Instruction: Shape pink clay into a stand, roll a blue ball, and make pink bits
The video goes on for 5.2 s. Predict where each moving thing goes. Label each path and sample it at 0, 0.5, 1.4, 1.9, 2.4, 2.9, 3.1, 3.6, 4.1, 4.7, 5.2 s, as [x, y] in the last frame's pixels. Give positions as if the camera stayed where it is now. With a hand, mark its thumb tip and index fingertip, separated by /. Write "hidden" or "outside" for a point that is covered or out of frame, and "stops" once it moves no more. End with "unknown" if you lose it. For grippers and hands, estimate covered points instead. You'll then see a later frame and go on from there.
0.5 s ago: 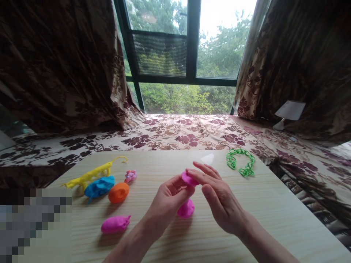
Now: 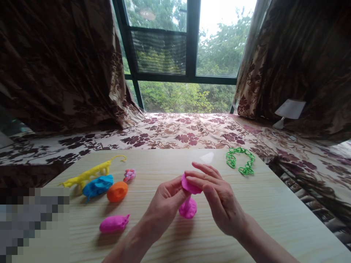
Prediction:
pink clay stand with two disc ends: [189, 197] [190, 198] [190, 186] [190, 189] [189, 186] [187, 188] [187, 188] [187, 184] [188, 182] [187, 183] [187, 186]
left hand: [193, 186]/[201, 181] [193, 186]/[201, 181] [184, 178]/[189, 168] [189, 181]/[190, 168] [188, 183]/[191, 172] [184, 179]/[185, 166] [184, 178]/[185, 166] [191, 179]/[193, 169] [190, 181]/[193, 175] [187, 181]/[191, 178] [187, 181]/[192, 177]
right hand: [203, 186]/[185, 181] [206, 186]/[186, 181] [194, 187]/[193, 187] [193, 187]/[193, 188] [192, 189]/[190, 189] [190, 192]/[189, 193] [189, 192]/[188, 193] [191, 188]/[189, 190] [192, 185]/[190, 191] [190, 192]/[187, 198] [191, 191]/[188, 203]

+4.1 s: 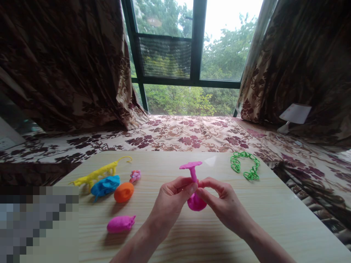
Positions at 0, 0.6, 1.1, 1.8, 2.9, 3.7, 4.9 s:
pink clay stand with two disc ends: [195, 184] [195, 186] [195, 188] [199, 182] [203, 194] [199, 193] [204, 191]
left hand: [198, 184]/[201, 178] [194, 184]/[198, 181] [195, 183]/[199, 180] [186, 188]/[191, 186] [191, 193]/[194, 179] [191, 195]/[192, 184] [199, 194]/[203, 193]
right hand: [200, 188]/[198, 194] [197, 195]/[194, 201] [199, 193]/[196, 205] [204, 189]/[200, 194] [219, 196]/[210, 184] [213, 195]/[208, 183] [220, 199]/[212, 176]

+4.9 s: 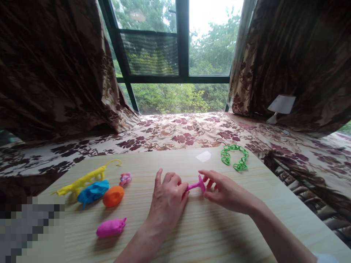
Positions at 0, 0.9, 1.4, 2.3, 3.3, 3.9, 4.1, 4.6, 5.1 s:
pink clay stand with two disc ends: [192, 187] [195, 194] [193, 194] [200, 212] [194, 196] [189, 202] [190, 203] [191, 206] [189, 196]
left hand: [187, 190]/[191, 189] [197, 195]/[204, 187] [197, 199]/[204, 197] [201, 207]/[210, 215] [196, 197]/[204, 184] [192, 189]/[195, 180] [191, 189]/[198, 181] [193, 189]/[199, 183] [194, 192]/[197, 200]
right hand: [207, 193]/[200, 172] [202, 174]/[199, 183] [197, 181]/[203, 194] [203, 178]/[201, 193] [203, 174]/[204, 188] [201, 184]/[195, 176] stops

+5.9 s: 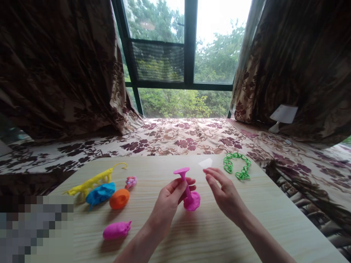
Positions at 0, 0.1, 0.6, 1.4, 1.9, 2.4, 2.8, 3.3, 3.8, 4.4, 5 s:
pink clay stand with two disc ends: [187, 190] [186, 185] [154, 167] hidden outside [156, 235] [159, 227] [162, 229] [164, 230] [168, 239] outside
left hand: [186, 182]/[193, 179] [185, 178]/[190, 172] [126, 171]/[159, 157] unknown
right hand: [208, 176]/[202, 170] [201, 175]/[192, 171] [159, 195]/[156, 161] unknown

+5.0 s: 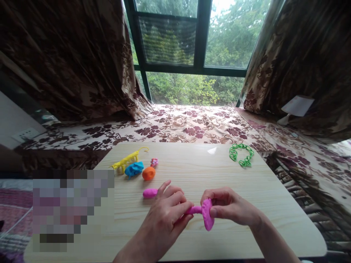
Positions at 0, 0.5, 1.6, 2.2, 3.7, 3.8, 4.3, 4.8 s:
pink clay stand with two disc ends: [195, 210] [196, 214] [194, 208] [194, 206] [196, 164] [195, 165] [198, 167] [195, 163]
left hand: [190, 211]/[195, 213] [191, 214]/[198, 218] [196, 213]/[198, 210] [193, 209]/[195, 212] [196, 160]/[197, 159] [195, 161]/[196, 160] [197, 164]/[199, 163] [193, 163]/[193, 161]
right hand: [212, 215]/[206, 212] [211, 216]/[206, 215] [205, 204]/[200, 202] [205, 194]/[198, 199] [200, 163]/[198, 164] [199, 164]/[197, 164] [201, 164]/[198, 166] [201, 171]/[200, 166]

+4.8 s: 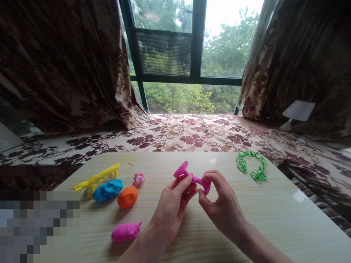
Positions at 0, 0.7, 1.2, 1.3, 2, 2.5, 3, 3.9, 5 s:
pink clay stand with two disc ends: [194, 179] [195, 180] [197, 182] [198, 183] [199, 182] [199, 182] [200, 182] [204, 180] [204, 185]
left hand: [191, 179]/[191, 176] [195, 181]/[197, 176] [197, 182]/[200, 175] [197, 182]/[200, 176] [197, 184]/[203, 178] [195, 182]/[199, 177] [195, 183]/[199, 178] [189, 181]/[187, 171] [199, 185]/[200, 173]
right hand: [204, 192]/[201, 184] [203, 189]/[203, 185] [202, 189]/[200, 185] [202, 189]/[198, 186] [202, 187]/[199, 187] [202, 185]/[196, 183] [205, 180]/[199, 182] [208, 183]/[203, 179] [204, 186]/[201, 187]

